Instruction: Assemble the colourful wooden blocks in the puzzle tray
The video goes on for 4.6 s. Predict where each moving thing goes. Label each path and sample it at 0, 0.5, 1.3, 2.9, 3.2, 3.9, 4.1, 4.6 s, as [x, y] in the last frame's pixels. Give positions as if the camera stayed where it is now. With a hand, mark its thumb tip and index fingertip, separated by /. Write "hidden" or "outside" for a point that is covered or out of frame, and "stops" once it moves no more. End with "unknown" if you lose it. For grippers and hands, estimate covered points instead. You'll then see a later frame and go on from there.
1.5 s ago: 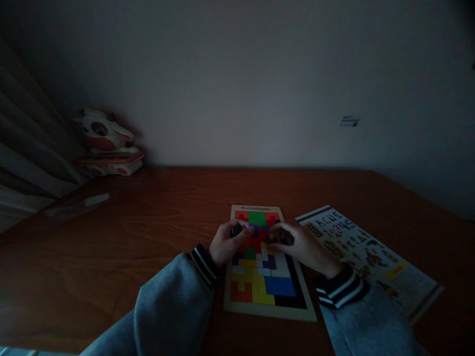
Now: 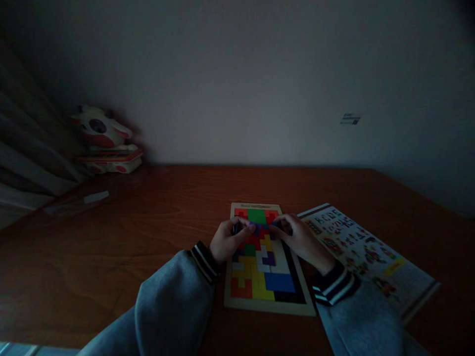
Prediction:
blue wooden block: hidden hidden [242, 229] [255, 239] [255, 240] [276, 223] [281, 226] [282, 270]
purple wooden block: [253, 226] [260, 228] [280, 224] [260, 228] [264, 231] [248, 231] [241, 230] [240, 231]
small white wooden block: hidden hidden hidden [244, 243] [242, 242] [237, 240] [234, 238] hidden
left hand: [256, 226]/[252, 229] [254, 225]/[255, 223] [242, 218]/[245, 217] [253, 229]/[258, 221] unknown
right hand: [271, 226]/[274, 223] [263, 234]/[262, 234] [283, 226]/[280, 222] [262, 248]/[255, 233] [264, 245]/[254, 238] [278, 228]/[276, 221] [282, 234]/[278, 226] [296, 274]/[281, 266]

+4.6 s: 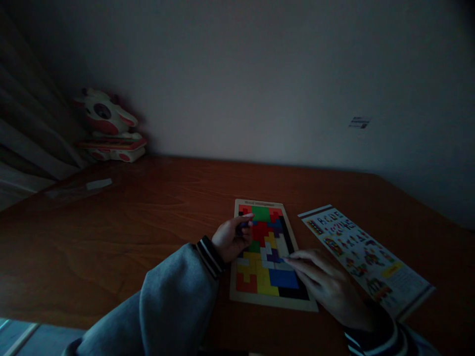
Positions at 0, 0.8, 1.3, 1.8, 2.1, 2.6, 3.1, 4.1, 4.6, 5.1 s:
purple wooden block: [244, 225] [244, 227] [247, 226] [268, 218] [287, 215] [288, 228] [280, 249] stops
purple wooden block: hidden hidden hidden [251, 229] [246, 220] [247, 208] [254, 222] [256, 225] [267, 234] [285, 227]
small white wooden block: hidden hidden hidden [243, 236] [238, 230] hidden hidden hidden hidden [230, 222]
left hand: [250, 218]/[251, 216] [249, 219]/[251, 216] [239, 210]/[252, 212] [250, 225]/[255, 218] [244, 216]/[249, 213] [246, 206]/[244, 213] [260, 222]/[257, 226] [260, 225]/[258, 227] [266, 232]/[264, 232] [238, 215]/[238, 203]
right hand: [298, 270]/[284, 262] [295, 284]/[283, 275] [259, 244]/[253, 228] [268, 224]/[264, 221] [288, 221]/[285, 215] [289, 223]/[284, 216] [280, 243]/[279, 244] [280, 239]/[284, 243] [271, 236]/[268, 234] [288, 224]/[282, 222]

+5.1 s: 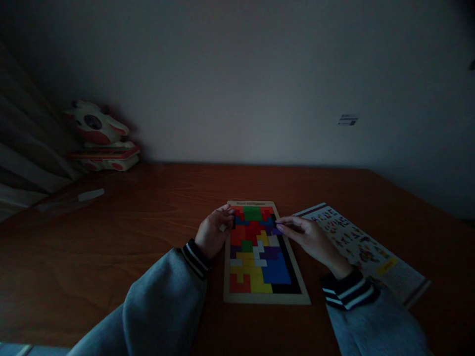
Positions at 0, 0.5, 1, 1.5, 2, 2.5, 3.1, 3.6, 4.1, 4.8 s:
wooden puzzle tray: [260, 251] [260, 251] [260, 251] [260, 251] [260, 251] [260, 251] [256, 246] [252, 246] [247, 241] [247, 241]
bunch of colourful wooden blocks: [258, 249] [258, 249] [258, 249] [258, 249] [258, 249] [258, 249] [255, 245] [251, 245] [246, 241] [246, 241]
purple wooden block: [277, 229] [275, 230] [272, 233] [272, 233] [272, 233] [272, 233] [268, 226] [264, 227] [260, 224] [260, 224]
small white wooden block: [223, 227] [229, 231] [236, 234] [261, 231] [272, 242] [271, 243] [269, 242] [267, 241] [262, 238] [262, 238]
orange U-shaped wooden block: [240, 285] [240, 285] [240, 285] [240, 285] [240, 285] [240, 285] [235, 283] [236, 281] [230, 277] [230, 277]
left hand: [230, 219]/[230, 208] [230, 232]/[233, 212] [232, 218]/[238, 210] [237, 212]/[251, 217] [233, 220]/[234, 220] [221, 231]/[222, 229] [225, 262]/[229, 245] [203, 274]/[211, 253] [190, 269]/[200, 258] [184, 257]/[188, 250]
right hand: [280, 226]/[275, 224] [274, 230]/[272, 224] [263, 235]/[259, 229] [266, 236]/[261, 234] [279, 248]/[271, 246] [281, 250]/[272, 244] [283, 255]/[281, 236] [284, 273]/[286, 252] [269, 259]/[279, 242] [269, 261]/[276, 247]

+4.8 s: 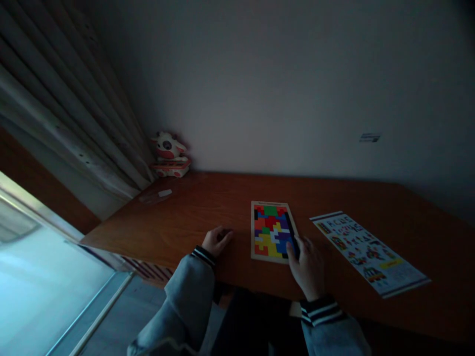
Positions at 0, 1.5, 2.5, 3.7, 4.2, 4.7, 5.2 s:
wooden puzzle tray: [273, 231] [274, 231] [282, 214] [264, 218] [319, 244] [310, 242] [301, 241]
bunch of colourful wooden blocks: [272, 231] [273, 231] [280, 216] [243, 222] [253, 228] stops
left hand: [232, 234]/[233, 232] [257, 259]/[256, 238] [244, 235]/[243, 226] [235, 235]/[237, 225] [248, 246]/[246, 233] [256, 261]/[253, 234] [254, 259]/[252, 234]
right hand: [289, 245]/[295, 238] [295, 247]/[301, 245] [276, 241]/[282, 223] [264, 244]/[266, 225] [330, 260]/[348, 253] unknown

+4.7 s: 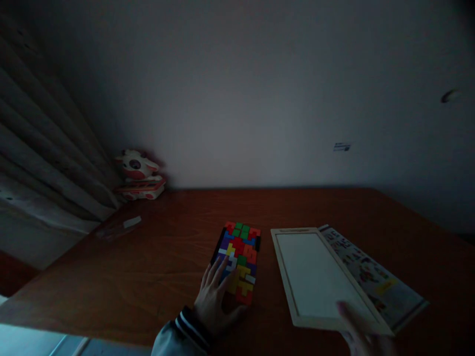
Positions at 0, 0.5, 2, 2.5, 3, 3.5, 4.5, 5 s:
wooden puzzle tray: [301, 273] [292, 272] [297, 265] [264, 259] stops
bunch of colourful wooden blocks: [238, 259] [237, 260] [214, 252] [206, 246] [207, 250] [208, 246] stops
orange U-shaped wooden block: [244, 296] [244, 296] [244, 296] [244, 296] [244, 296] [244, 296] [214, 283] [219, 281]
left hand: [241, 307]/[237, 269] [240, 304]/[235, 269] [266, 267]/[265, 248] [222, 250]/[224, 236] [205, 283]/[200, 251] [204, 280]/[204, 260] [212, 293]/[215, 275] [214, 288]/[220, 280]

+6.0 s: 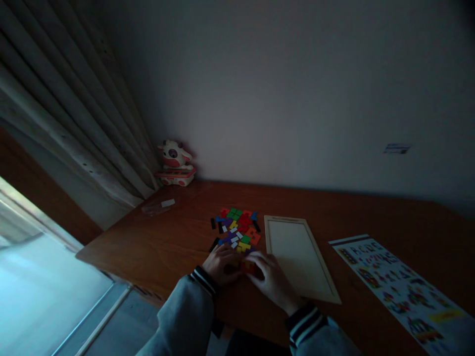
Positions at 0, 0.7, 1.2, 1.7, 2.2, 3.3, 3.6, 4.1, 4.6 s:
orange U-shaped wooden block: [244, 268] [244, 261] [268, 272] [279, 281] [275, 286] stops
yellow wooden block: [250, 264] [281, 266] [305, 268] [313, 277] stops
left hand: [242, 272]/[245, 257] [244, 266]/[247, 258] [258, 268]/[265, 269] [280, 299]/[282, 285] [260, 265]/[265, 257] [260, 244]/[261, 233] [258, 246]/[263, 236] [260, 246]/[264, 243] [257, 243]/[263, 237]
right hand: [251, 274]/[245, 261] [251, 266]/[247, 265] [311, 274]/[307, 268] [320, 284]/[313, 276] [320, 289]/[313, 279] stops

